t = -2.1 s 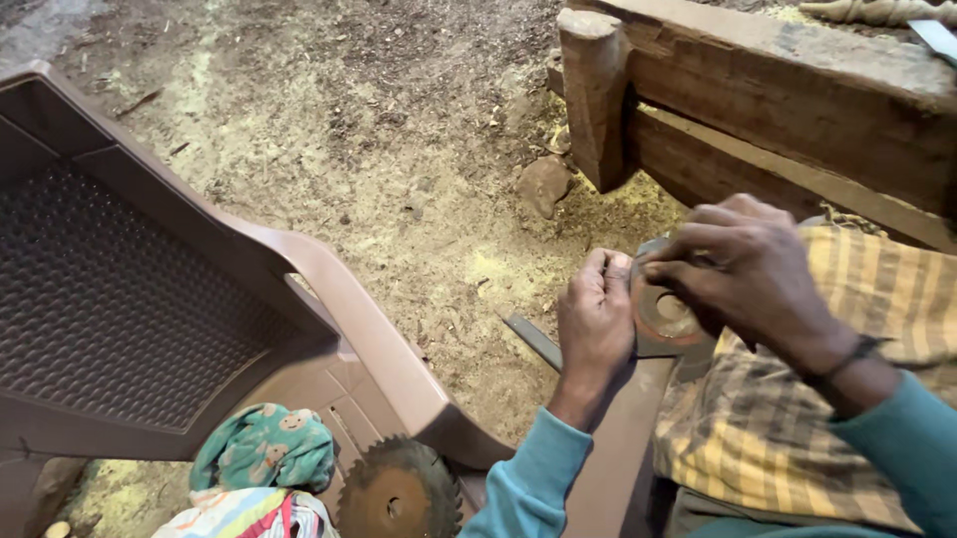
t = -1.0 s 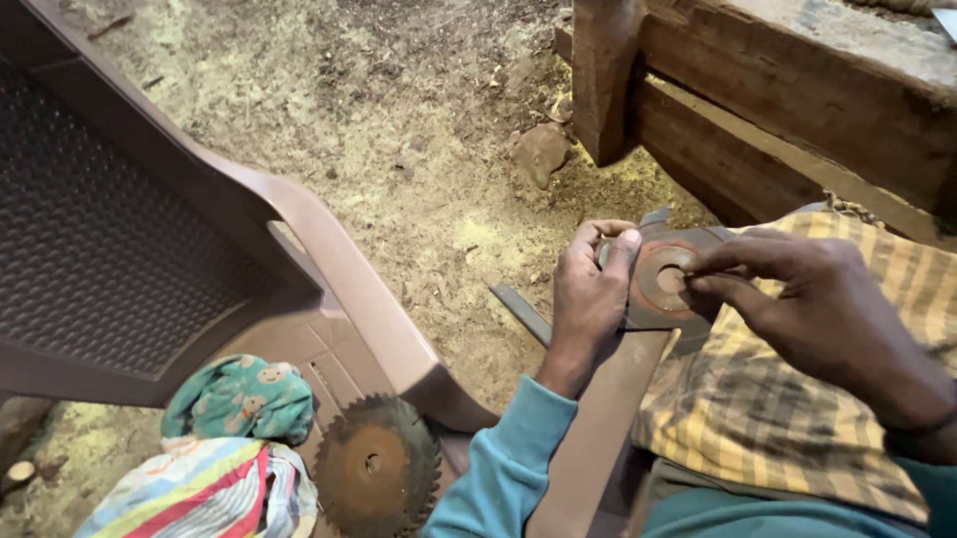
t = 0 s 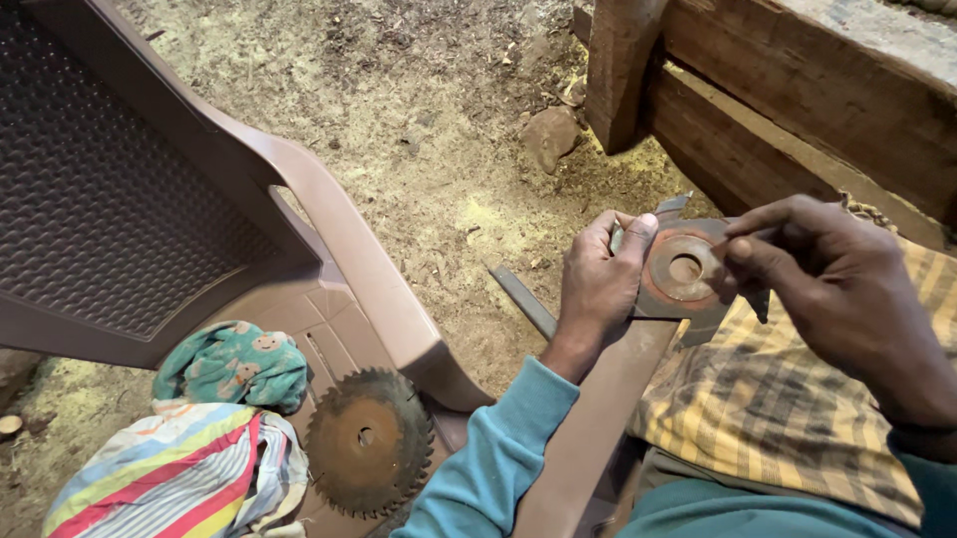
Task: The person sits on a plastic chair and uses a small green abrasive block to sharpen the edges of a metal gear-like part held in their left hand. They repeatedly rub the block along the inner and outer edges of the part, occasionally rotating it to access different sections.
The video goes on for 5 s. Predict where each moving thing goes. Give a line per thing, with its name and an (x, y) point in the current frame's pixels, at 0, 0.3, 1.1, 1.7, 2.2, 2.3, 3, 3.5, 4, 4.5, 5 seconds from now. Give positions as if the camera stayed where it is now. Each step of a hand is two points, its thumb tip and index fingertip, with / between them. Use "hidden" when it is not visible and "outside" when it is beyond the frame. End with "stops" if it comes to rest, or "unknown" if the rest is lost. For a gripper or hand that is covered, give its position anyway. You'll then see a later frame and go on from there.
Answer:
rusty gear-like metal cutter: (685, 269) (682, 269) (651, 291) (652, 278) (652, 272) (665, 270) (656, 270) (651, 273) (669, 269) (649, 282) (667, 265)
small abrasive block: (722, 275) (670, 270) hidden hidden hidden hidden hidden hidden hidden hidden hidden
left hand: (649, 216)/(647, 238) (652, 219)/(646, 241) (639, 217)/(645, 242) (637, 220)/(638, 246) (632, 221)/(630, 247) (631, 221)/(630, 248) (636, 219)/(632, 250) (634, 224)/(625, 261) (635, 224)/(637, 249) (634, 229)/(642, 252) (632, 227)/(634, 256)
right hand: (742, 252)/(731, 242) (687, 282)/(679, 264) (663, 256)/(662, 244) (667, 267)/(671, 254) (662, 271)/(666, 263) stops

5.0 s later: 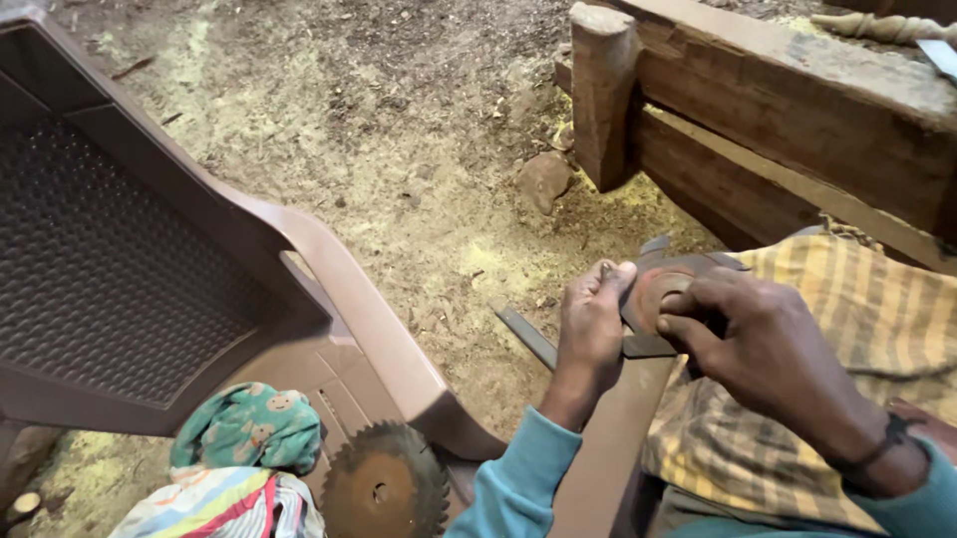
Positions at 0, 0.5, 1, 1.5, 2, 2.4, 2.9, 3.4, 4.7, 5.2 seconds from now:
rusty gear-like metal cutter: (662, 299) (642, 311) (641, 310) (641, 312) (639, 311) (642, 305) (641, 312) (644, 314) (638, 319) (643, 302)

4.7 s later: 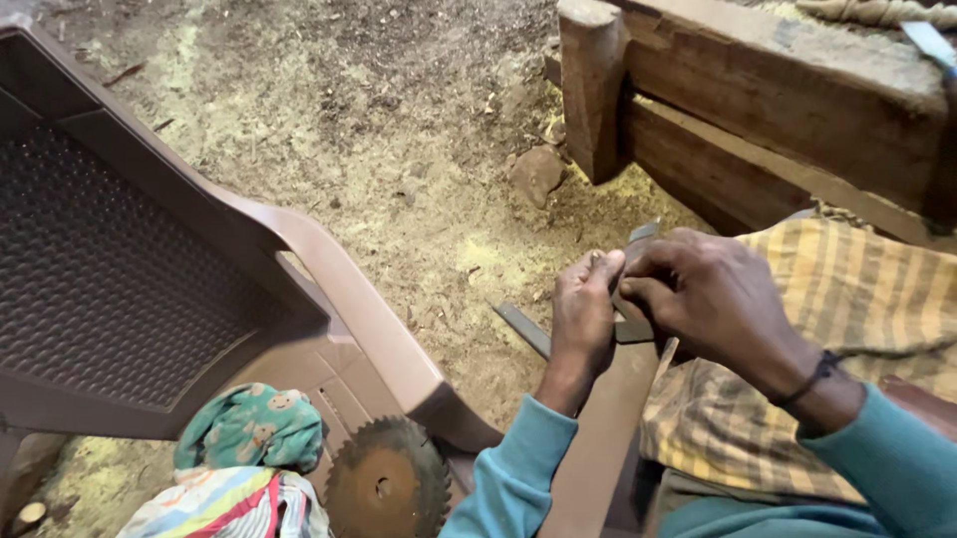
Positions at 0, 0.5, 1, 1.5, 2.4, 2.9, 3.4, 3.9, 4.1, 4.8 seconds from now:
rusty gear-like metal cutter: (631, 306) (635, 290) (663, 292) (659, 295) (658, 296) (637, 317) (657, 292) (638, 309) (656, 293) (657, 293)
small abrasive block: hidden hidden (725, 234) (687, 276) hidden hidden hidden hidden hidden hidden
right hand: (639, 293)/(643, 282) (641, 295)/(642, 286) (738, 231)/(732, 229) (692, 287)/(689, 272) (650, 308)/(655, 296) (645, 302)/(645, 287) (651, 301)/(653, 286) (649, 303)/(652, 292) (652, 306)/(661, 294) (650, 309)/(660, 296)

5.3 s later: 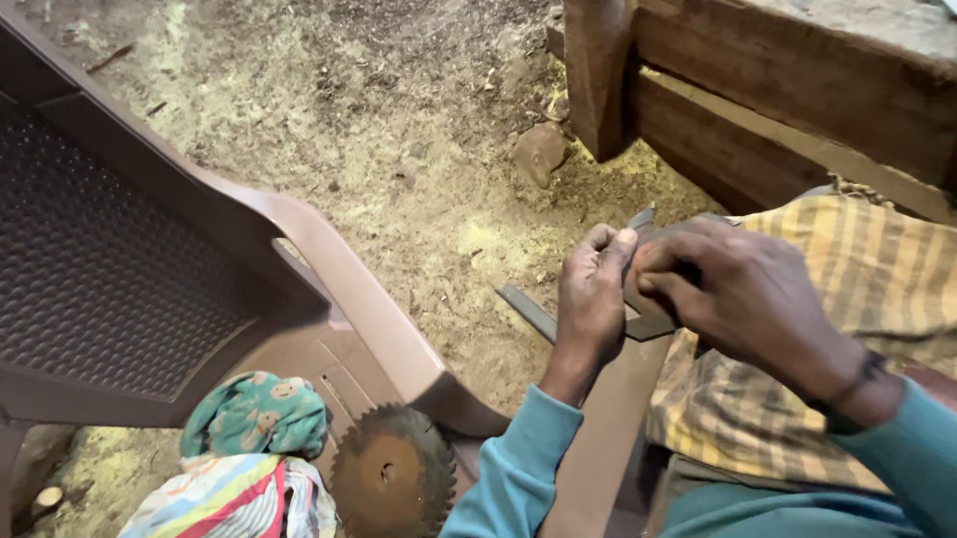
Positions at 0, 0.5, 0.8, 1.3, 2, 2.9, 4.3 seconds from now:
rusty gear-like metal cutter: (644, 291) (645, 289) (644, 298) (661, 275) (657, 276) (639, 300) (643, 290)

